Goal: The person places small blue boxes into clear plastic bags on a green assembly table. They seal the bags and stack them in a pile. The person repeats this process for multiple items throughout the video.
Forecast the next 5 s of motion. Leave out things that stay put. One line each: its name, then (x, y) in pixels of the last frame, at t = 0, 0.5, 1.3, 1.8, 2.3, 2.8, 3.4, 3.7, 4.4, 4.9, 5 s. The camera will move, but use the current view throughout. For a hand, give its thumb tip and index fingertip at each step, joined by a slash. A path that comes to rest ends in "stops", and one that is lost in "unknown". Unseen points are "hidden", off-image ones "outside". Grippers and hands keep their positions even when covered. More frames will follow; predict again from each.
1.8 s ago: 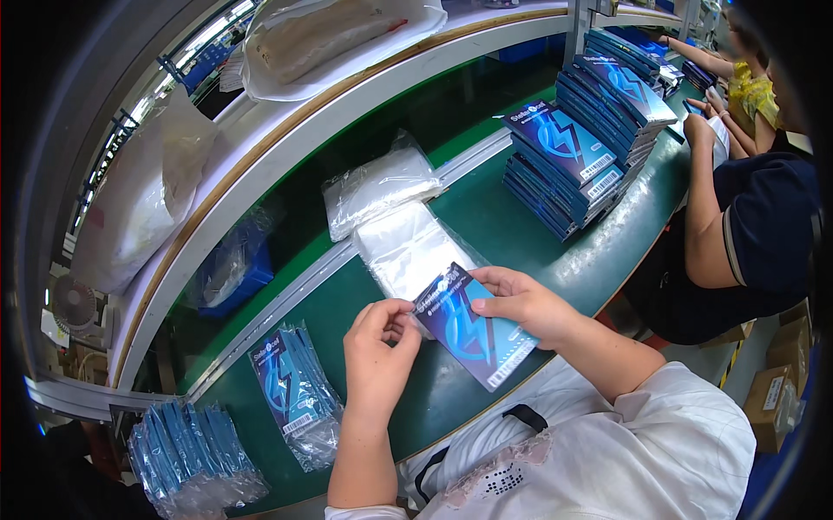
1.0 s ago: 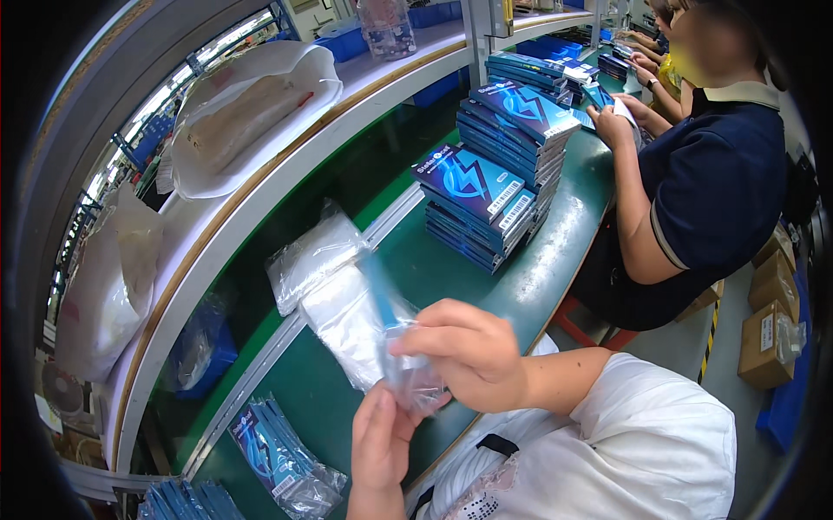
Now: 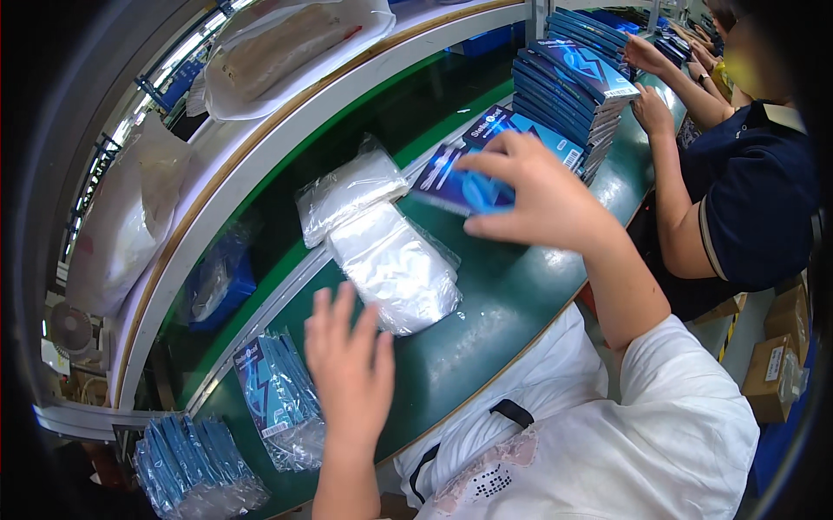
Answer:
small blue battery box: (471, 185) (464, 341) (459, 323) (419, 328) (395, 282) (394, 320) (255, 383) (262, 385) (244, 381) stops
small blue battery box: (527, 138) (527, 138) (527, 138) (527, 138) (527, 138) (527, 138) (527, 138) (527, 138) (527, 138) (477, 177) (477, 200)
clear plastic bag: (393, 269) (388, 259) (389, 266) (392, 294) (401, 298) (391, 338) (266, 401) (275, 402) (258, 397) stops
left hand: (377, 339)/(365, 308) (388, 310)/(388, 296) (382, 314)/(382, 305) (393, 316)/(373, 294) (394, 347)/(404, 307) (346, 362)/(357, 323) (234, 394)/(216, 386) (238, 380)/(256, 373) (248, 394)/(217, 371) (387, 322)/(394, 303) (387, 317)/(390, 299)
right hand: (484, 222)/(468, 164) (466, 311)/(432, 306) (458, 304)/(433, 284) (431, 311)/(440, 318) (450, 315)/(428, 275) (417, 465)/(378, 456) (353, 401)/(340, 355) (257, 356)/(281, 341) (441, 148)/(463, 80) (473, 226)/(475, 149) (471, 236)/(475, 170)

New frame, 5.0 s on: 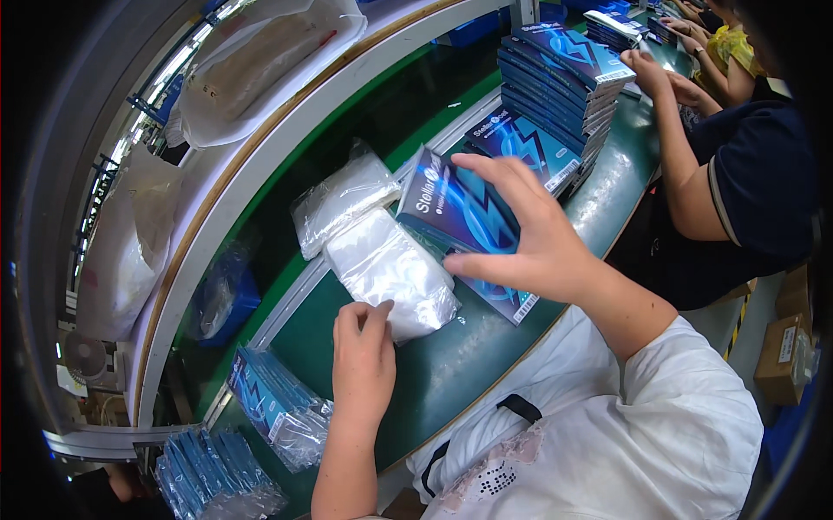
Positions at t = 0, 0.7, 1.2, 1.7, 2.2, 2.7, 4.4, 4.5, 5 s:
small blue battery box: (462, 208) (448, 337) (430, 313) (370, 326) (404, 366) (249, 393) (261, 410) stops
small blue battery box: (497, 283) (497, 283) (497, 283) (497, 283) (497, 283) (497, 283) (497, 283) (497, 283) (489, 261)
clear plastic bag: (391, 273) (381, 269) (394, 279) (301, 298) (406, 385) (267, 412) (273, 427) stops
left hand: (386, 326)/(388, 307) (372, 318)/(370, 310) (391, 338)/(385, 324) (343, 342)/(349, 314) (388, 362)/(414, 331) (277, 374)/(225, 376) (220, 409)/(260, 390) (216, 413)/(259, 392) (392, 352)/(390, 326)
right hand: (460, 245)/(460, 173) (436, 308)/(414, 294) (429, 289)/(438, 289) (421, 368)/(388, 292) (428, 460)/(387, 467) (416, 426)/(389, 407) (308, 413)/(318, 366) (325, 417)/(325, 358) (496, 284)/(505, 230)

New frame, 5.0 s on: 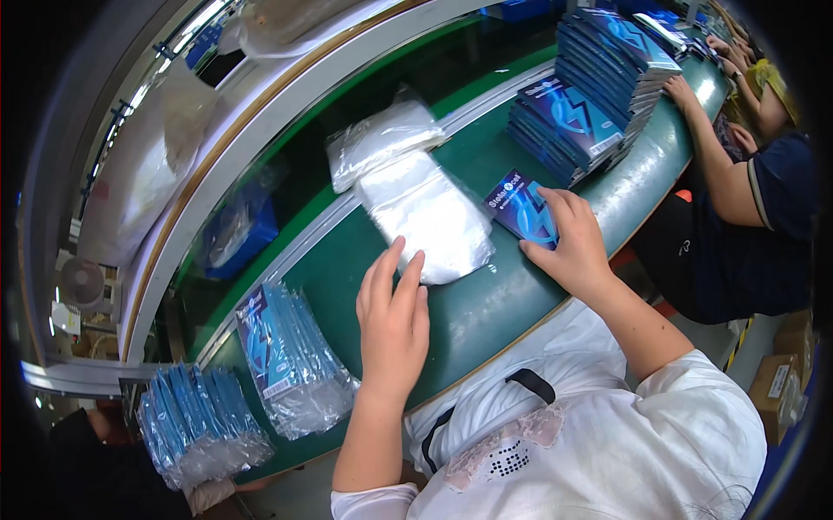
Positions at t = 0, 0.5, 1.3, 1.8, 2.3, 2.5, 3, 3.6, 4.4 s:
small blue battery box: (528, 214) (517, 274) (488, 306) (468, 267) (455, 193) (514, 262) (255, 346) (267, 348) (260, 351)
clear plastic bag: (424, 217) (425, 217) (424, 217) (444, 230) (463, 223) (499, 286) (268, 367) (279, 370) (273, 372)
left hand: (419, 291)/(423, 263) (416, 268)/(416, 241) (409, 266)/(406, 258) (434, 283)/(419, 260) (466, 318)/(480, 282) (418, 295)/(470, 274) (296, 357)/(248, 324) (211, 326)/(259, 316) (480, 354)/(470, 301)
right hand: (528, 242)/(545, 190) (527, 241)/(499, 241) (496, 294)/(465, 257) (482, 271)/(495, 272) (515, 249)/(490, 213) (475, 325)/(433, 340) (422, 390)/(390, 359) (250, 271)/(282, 279) (401, 154)/(380, 123)

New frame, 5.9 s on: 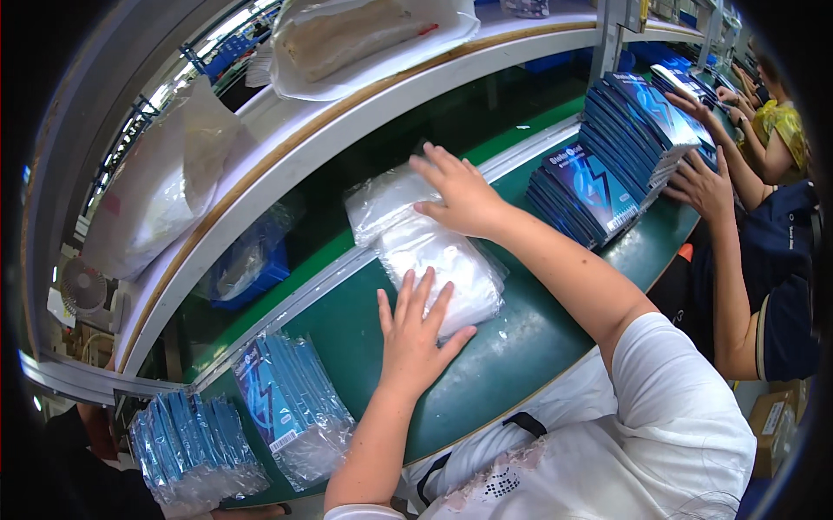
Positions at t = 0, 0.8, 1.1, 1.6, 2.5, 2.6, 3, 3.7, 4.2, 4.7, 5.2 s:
small blue battery box: (592, 187) (592, 187) (592, 187) (592, 187) (565, 229) (548, 277) (473, 339) (476, 333) (463, 336) (464, 314) (446, 364)
clear plastic bag: (440, 270) (440, 270) (440, 270) (440, 270) (444, 275) (443, 276) (440, 259) (444, 266) (438, 290) (455, 323) (452, 375)
left hand: (466, 328)/(448, 288) (453, 341)/(436, 300) (431, 297)/(406, 259) (445, 311)/(401, 274) (421, 305)/(422, 284) (424, 308)/(425, 290) (424, 311)/(423, 292) (397, 312)/(398, 294) (418, 324)/(415, 304) (458, 376)/(475, 341) (408, 345)/(476, 330)
right hand: (422, 205)/(419, 166) (551, 190)/(571, 147) (469, 242)/(469, 193) (444, 293)/(458, 237) (559, 224)/(551, 191) (543, 271)/(511, 262) (474, 320)/(443, 294) (474, 316)/(452, 286) (467, 336)/(476, 337) (512, 339)/(512, 304) (476, 438)/(440, 445)

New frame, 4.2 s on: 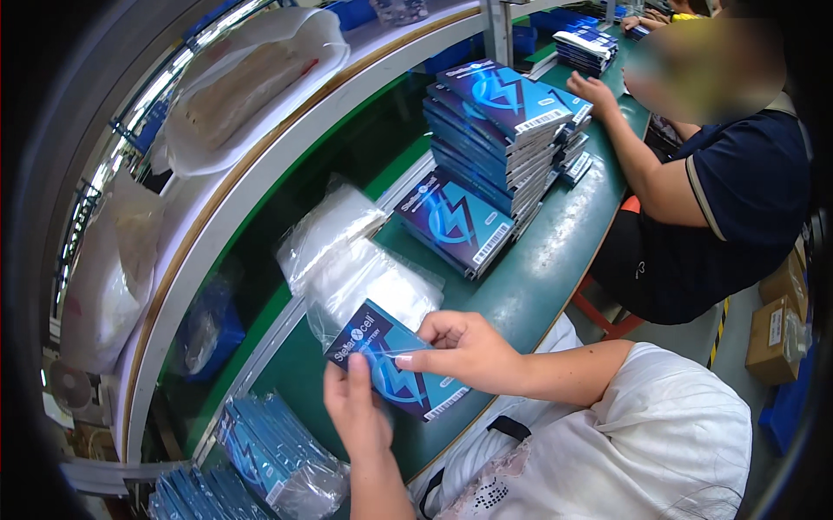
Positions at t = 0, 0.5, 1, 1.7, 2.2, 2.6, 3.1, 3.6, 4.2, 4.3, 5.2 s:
small blue battery box: (397, 361) (371, 348) (373, 399) (351, 407) (355, 400) (354, 399) (348, 400) (346, 405) (325, 407) (330, 406) (363, 394)
clear plastic bag: (368, 321) (375, 359) (381, 416) (367, 405) (375, 396) (372, 397) (363, 399) (368, 399) (344, 404) (352, 402) (374, 398)
left hand: (359, 358)/(353, 339) (399, 401)/(412, 362) (353, 381)/(414, 350) (335, 396)/(337, 377) (337, 395)/(335, 380) (327, 394)/(333, 377) (329, 396)/(329, 381) (344, 401)/(337, 388) (308, 406)/(302, 391) (308, 404)/(304, 390) (332, 383)/(338, 370)
right hand: (404, 360)/(416, 357) (434, 356)/(416, 326) (432, 456)/(391, 471) (443, 362)/(416, 357) (475, 324)/(471, 316) (451, 384)/(419, 378) (440, 390)/(419, 365) (430, 370)/(429, 383) (459, 346)/(459, 361) (456, 360)/(453, 367) (427, 384)/(414, 380)

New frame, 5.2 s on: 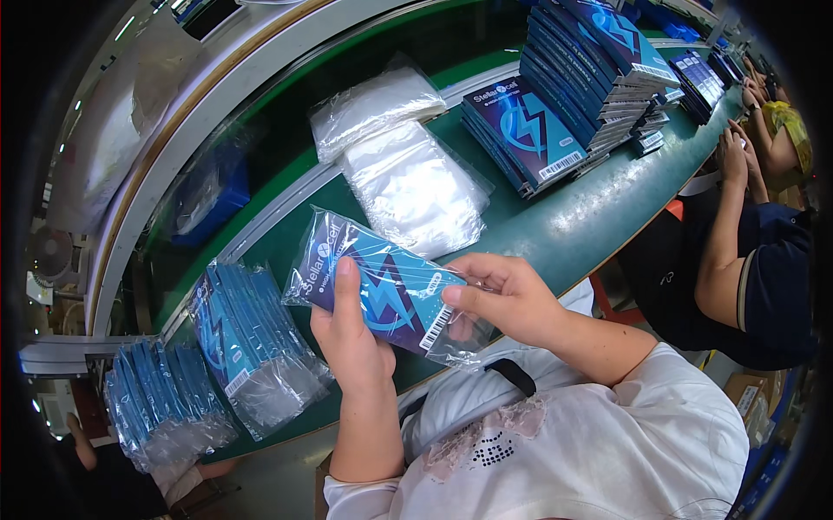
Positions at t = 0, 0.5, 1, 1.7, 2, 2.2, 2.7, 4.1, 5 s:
small blue battery box: (377, 282) (373, 280) (373, 266) (228, 305) (207, 323) (210, 321) (216, 333) (209, 330) (209, 330)
small blue battery box: (526, 129) (526, 129) (526, 129) (526, 129) (526, 129) (526, 129) (526, 129) (500, 171) (442, 234)
clear plastic bag: (391, 290) (382, 286) (381, 279) (243, 331) (223, 349) (225, 347) (229, 355) (220, 352) (220, 352)
left hand: (340, 263)/(349, 251) (340, 256)/(348, 244) (349, 236)/(364, 227) (284, 369)/(217, 283) (244, 326)/(189, 316) (242, 322)/(184, 309) (174, 315)/(211, 299) (394, 226)/(394, 210) (390, 235)/(389, 220)
right hand: (449, 293)/(432, 285) (440, 302)/(424, 272) (435, 327)/(421, 320) (415, 446)/(360, 423) (423, 394)/(378, 360) (402, 344)/(377, 279) (220, 291)/(264, 275) (490, 185)/(497, 127) (438, 205)/(442, 204)

